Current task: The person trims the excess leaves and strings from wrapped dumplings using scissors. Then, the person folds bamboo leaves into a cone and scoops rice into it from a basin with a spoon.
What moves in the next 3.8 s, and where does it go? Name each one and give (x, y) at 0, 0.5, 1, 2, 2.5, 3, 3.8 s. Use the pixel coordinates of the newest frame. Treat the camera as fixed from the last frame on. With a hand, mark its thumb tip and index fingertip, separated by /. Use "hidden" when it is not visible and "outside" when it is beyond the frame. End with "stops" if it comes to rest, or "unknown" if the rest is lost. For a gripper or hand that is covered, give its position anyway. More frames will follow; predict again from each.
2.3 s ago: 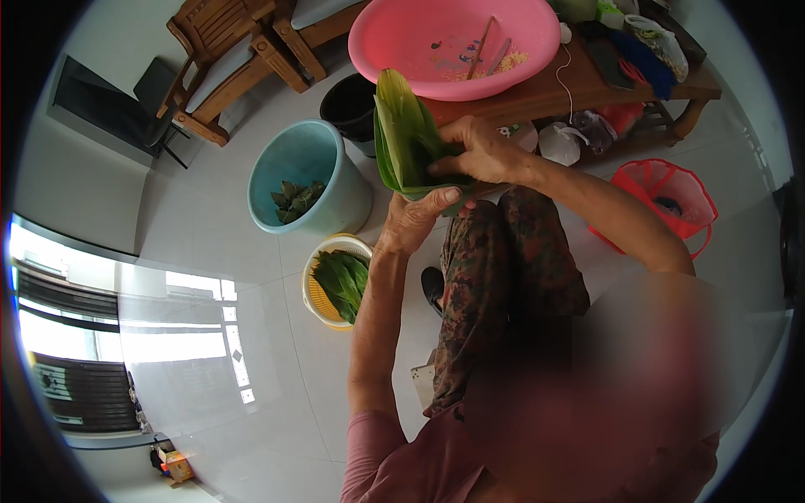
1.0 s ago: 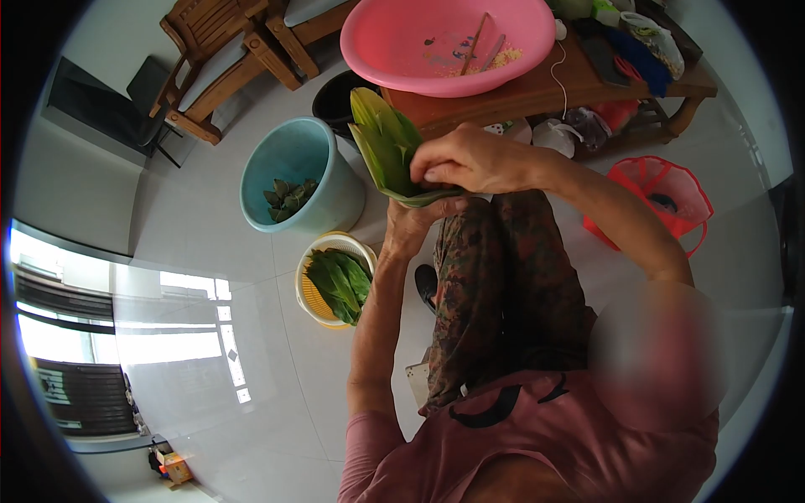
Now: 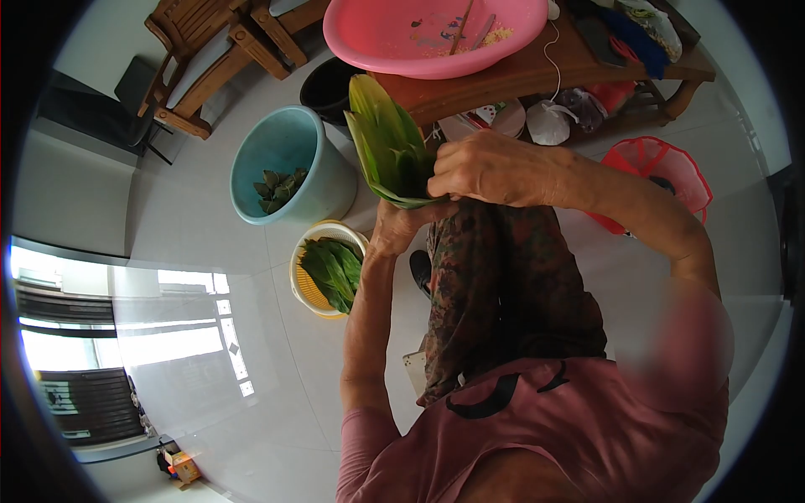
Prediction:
bamboo leaf cone: (391, 148) (388, 152) (402, 150) (318, 212) (344, 210) (342, 216) (364, 205)
pink plastic basin: (435, 24) (435, 24) (435, 24) (451, 169) (444, 194) stops
wooden stick: (462, 26) (462, 26) (462, 26) (462, 26) (462, 26) (489, 177) (538, 22)
left hand: (452, 211)/(443, 172) (449, 213)/(443, 183) (462, 204)/(460, 190) (416, 229)/(405, 213) (434, 221)/(420, 205) (433, 223)/(418, 206) (438, 218)/(431, 210)
right hand: (456, 200)/(448, 189) (463, 202)/(453, 181) (435, 183)/(416, 176) (574, 218)/(562, 193) (505, 214)/(495, 206) (491, 194)/(487, 193) (534, 22)/(529, 12)

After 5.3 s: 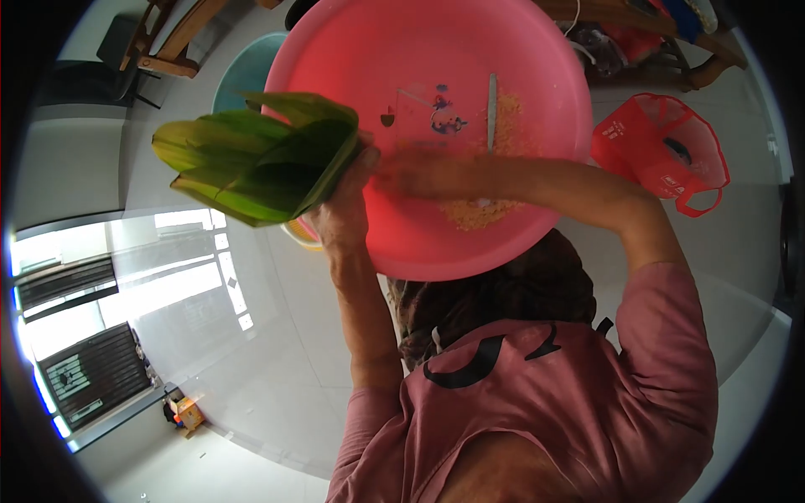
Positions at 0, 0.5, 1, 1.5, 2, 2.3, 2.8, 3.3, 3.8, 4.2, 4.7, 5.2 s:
bamboo leaf cone: (267, 160) (309, 164) (308, 158) (339, 153) (362, 132) (382, 75) (391, 84) (395, 86) (392, 89) (390, 89) stops
left hand: (371, 153)/(354, 131) (412, 173)/(395, 151) (407, 170)/(393, 143) (429, 170)/(413, 148) (439, 146)/(433, 133) (451, 97)/(445, 88) (459, 100)/(447, 87) (459, 105)/(447, 89) stops
right hand: (396, 190)/(390, 184) (499, 108)/(487, 96) (449, 134)/(432, 122) (464, 90)/(456, 77) (499, 67)/(493, 52) (498, 32)/(494, 19) (552, 97)/(549, 61) (532, 99)/(523, 73) (545, 111)/(532, 80) (520, 110)/(501, 85) (527, 94)/(509, 61) (489, 118)/(474, 101)

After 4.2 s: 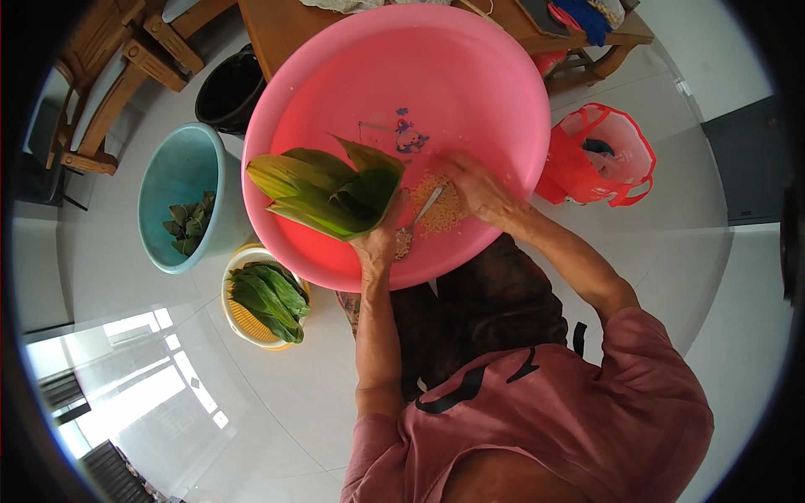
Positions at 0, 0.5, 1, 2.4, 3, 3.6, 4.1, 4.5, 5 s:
bamboo leaf cone: (331, 190) (331, 192) (327, 194) (334, 192) (336, 191) (334, 194) (327, 202) (325, 203) (315, 204)
right hand: (458, 177)/(436, 157) (462, 159)/(441, 130) (430, 193)/(413, 180) (490, 209)/(478, 187) (458, 173)/(444, 157) (431, 225)/(429, 218) (423, 223)/(422, 216) (419, 224)/(419, 218) (427, 219)/(421, 212)

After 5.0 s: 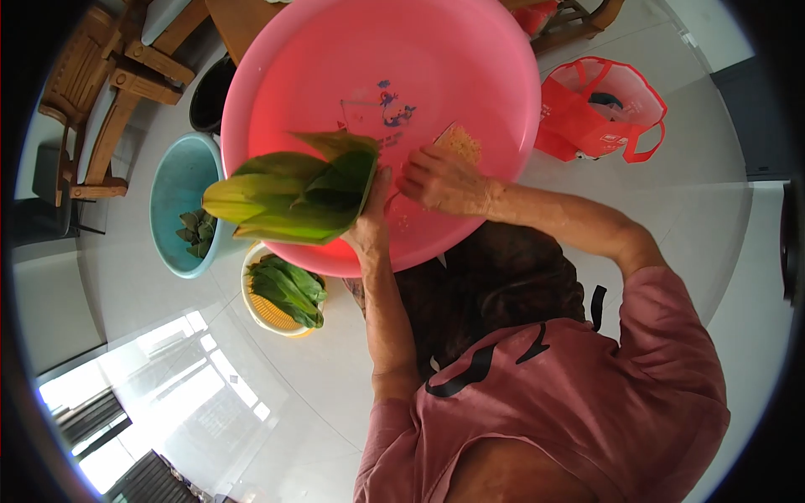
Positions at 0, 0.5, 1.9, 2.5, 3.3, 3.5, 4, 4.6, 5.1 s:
bamboo leaf cone: (299, 191) (296, 184) (316, 166) (314, 166) (317, 165) (319, 164) (320, 163) (336, 159) (357, 151)
metal spoon: (416, 174) (428, 164) (440, 184) (440, 178) (455, 157) (467, 160) (463, 153) (474, 150) (496, 135)
left hand: (380, 171)/(371, 163) (384, 169)/(368, 160) (396, 167)/(387, 158) (395, 166)/(388, 157) (401, 168)/(389, 160) (403, 168)/(390, 158) (404, 169)/(391, 159) (412, 172)/(393, 161) (416, 170)/(391, 156)
right hand: (420, 191)/(413, 184) (426, 169)/(419, 165) (438, 202)/(434, 196) (436, 199)/(427, 189) (458, 173)/(443, 159) (465, 171)/(448, 158) (464, 170)/(449, 158) (478, 160)/(461, 146) (487, 147)/(487, 146)

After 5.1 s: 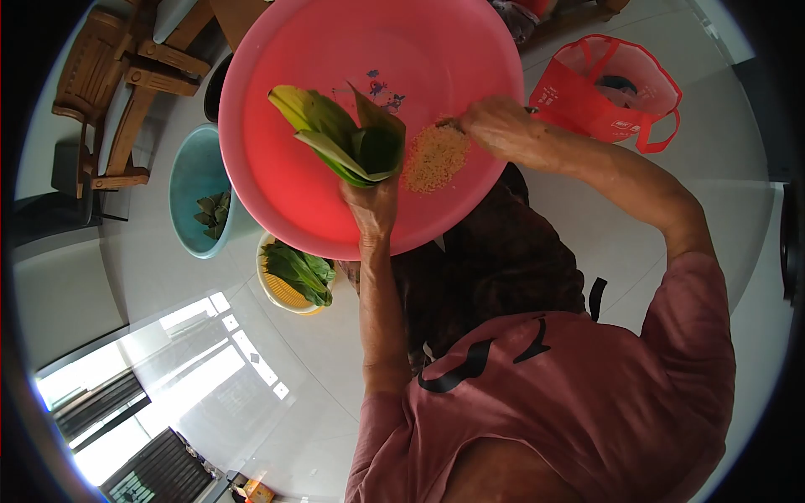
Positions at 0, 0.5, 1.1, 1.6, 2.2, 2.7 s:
bamboo leaf cone: (345, 138) (336, 138) (339, 144) (332, 148) (329, 142) (326, 145)
metal spoon: (484, 118) (460, 139) (424, 100) (394, 123) (460, 140) (449, 150)
yellowish rice: (435, 158) (427, 165) (421, 165) (421, 165) (421, 165) (418, 174)
right hand: (480, 131)/(479, 129) (463, 145)/(454, 141) (442, 91)/(438, 91) (428, 124)/(402, 117) (474, 142)/(467, 142) (464, 144)/(451, 145)

